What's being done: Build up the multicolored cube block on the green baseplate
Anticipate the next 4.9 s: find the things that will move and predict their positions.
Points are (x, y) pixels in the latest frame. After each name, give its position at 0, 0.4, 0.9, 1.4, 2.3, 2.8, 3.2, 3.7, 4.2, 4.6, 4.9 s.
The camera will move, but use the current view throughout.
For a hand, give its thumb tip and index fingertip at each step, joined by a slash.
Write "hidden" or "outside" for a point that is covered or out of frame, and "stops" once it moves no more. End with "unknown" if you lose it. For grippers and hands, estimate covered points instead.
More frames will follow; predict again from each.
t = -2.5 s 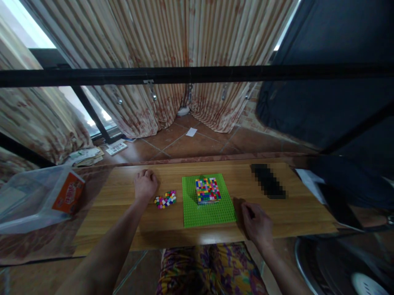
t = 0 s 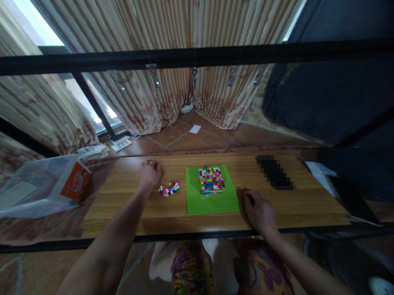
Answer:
left hand: (158, 165)/(160, 165) (165, 174)/(167, 170) (179, 180)/(181, 177) (182, 174)/(185, 176) (184, 178)/(185, 179) (170, 179)/(178, 172) (168, 179)/(176, 173) (168, 180)/(173, 174) (175, 183)/(179, 176) (173, 182)/(178, 179) (176, 183)/(179, 182)
right hand: (246, 195)/(243, 195) (245, 196)/(242, 196) (241, 173)/(239, 175) (218, 168)/(215, 168) (212, 170)/(212, 169) stops

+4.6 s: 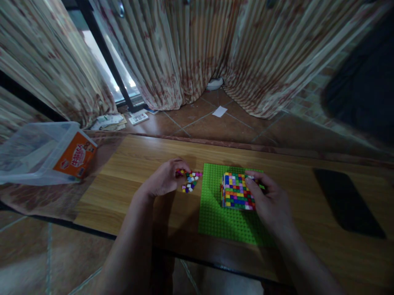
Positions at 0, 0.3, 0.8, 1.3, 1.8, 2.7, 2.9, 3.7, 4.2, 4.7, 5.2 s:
small pale blue brick: hidden hidden (191, 177) (224, 173) (230, 173) (230, 171) (230, 172) (229, 173) (226, 172) stops
left hand: (185, 179)/(192, 177) (189, 181)/(193, 182) (192, 180)/(195, 180) (223, 172)/(229, 171) (231, 174)/(237, 172) (233, 173)/(233, 172) (234, 172)/(233, 172) (231, 172)/(235, 175) (191, 163)/(195, 161) (193, 173)/(200, 173) (197, 167)/(201, 171)

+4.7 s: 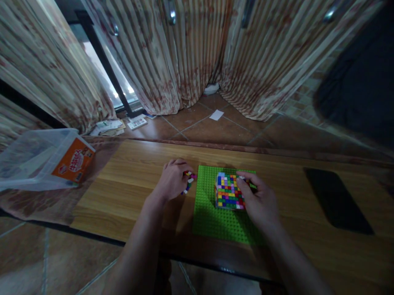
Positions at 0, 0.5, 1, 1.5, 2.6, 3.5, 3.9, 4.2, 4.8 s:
small white brick: hidden hidden (208, 169) (213, 174) (217, 173) (222, 174) (222, 175) (220, 177) (220, 177)
left hand: (188, 176)/(195, 176) (191, 170)/(195, 173) (209, 170)/(212, 168) (215, 176)/(216, 168) (216, 177)/(220, 170) (224, 173)/(225, 171) (225, 173)/(226, 172) (209, 164)/(212, 164) (193, 177)/(200, 179)

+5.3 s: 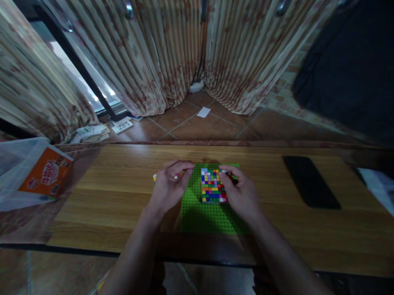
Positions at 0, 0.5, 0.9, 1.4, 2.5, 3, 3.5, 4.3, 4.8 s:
small light pink brick: (176, 177) (206, 175) (207, 175) (207, 172) hidden (205, 171) stops
small magenta brick: hidden hidden hidden hidden hidden hidden (191, 173) (214, 171) (208, 171)
left hand: (191, 170)/(196, 169) (207, 176)/(213, 174) (207, 175)/(212, 173) (206, 174)/(211, 169) (174, 174)/(177, 168) (175, 174)/(180, 173) (191, 175)/(191, 167) (195, 175)/(196, 168) (197, 177)/(199, 165)
right hand: (220, 173)/(217, 169) (221, 173)/(217, 169) (221, 172)/(218, 169) (222, 172)/(218, 167) (210, 183)/(204, 175) (222, 177)/(216, 166) (219, 176)/(214, 171) (216, 172)/(211, 172) (210, 169)/(206, 172)

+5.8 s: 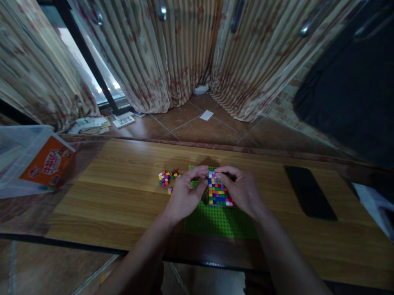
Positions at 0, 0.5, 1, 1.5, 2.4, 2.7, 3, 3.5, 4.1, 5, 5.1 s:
small magenta brick: hidden hidden hidden hidden hidden hidden (168, 176) (174, 175) (210, 179) (223, 174) (222, 174)
left hand: (207, 181)/(210, 169) (188, 169)/(191, 163) (164, 174)/(172, 173) (159, 176)/(165, 176) (172, 178)/(175, 183) (175, 179)/(179, 180) (169, 179)/(174, 180) (173, 175)/(175, 178) (212, 184)/(211, 180) (211, 181)/(211, 182) (210, 180)/(210, 182)
right hand: (216, 173)/(213, 174) (227, 171)/(222, 170) (232, 169)/(227, 170) (232, 170)/(227, 171) (230, 170)/(225, 171) (230, 170)/(225, 171) (230, 169)/(225, 171) (231, 170)/(225, 171) (218, 181)/(213, 176) (226, 177)/(221, 175) (227, 177)/(222, 176)

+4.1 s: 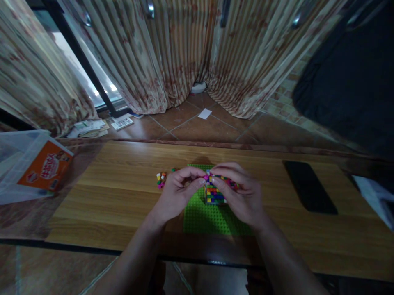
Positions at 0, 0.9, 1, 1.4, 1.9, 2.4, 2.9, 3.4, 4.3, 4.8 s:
small magenta brick: (207, 177) (220, 172) (220, 171) (217, 174) (214, 173) (214, 173) (214, 173) (213, 173) (206, 179) hidden
left hand: (208, 182)/(208, 179) (208, 179)/(208, 180) (207, 178)/(207, 180) (202, 175)/(203, 178) (205, 177)/(205, 178) (206, 178)/(207, 179) (205, 178)/(207, 180) (203, 175)/(203, 174) (208, 179)/(208, 170) (180, 166)/(182, 163)
right hand: (214, 179)/(209, 174) (223, 174)/(218, 173) (224, 174)/(219, 173) (219, 176)/(215, 176) (216, 174)/(216, 177) (217, 171)/(217, 176) (214, 170)/(214, 174) (215, 169)/(213, 173) (208, 180)/(203, 179) (225, 166)/(221, 168)

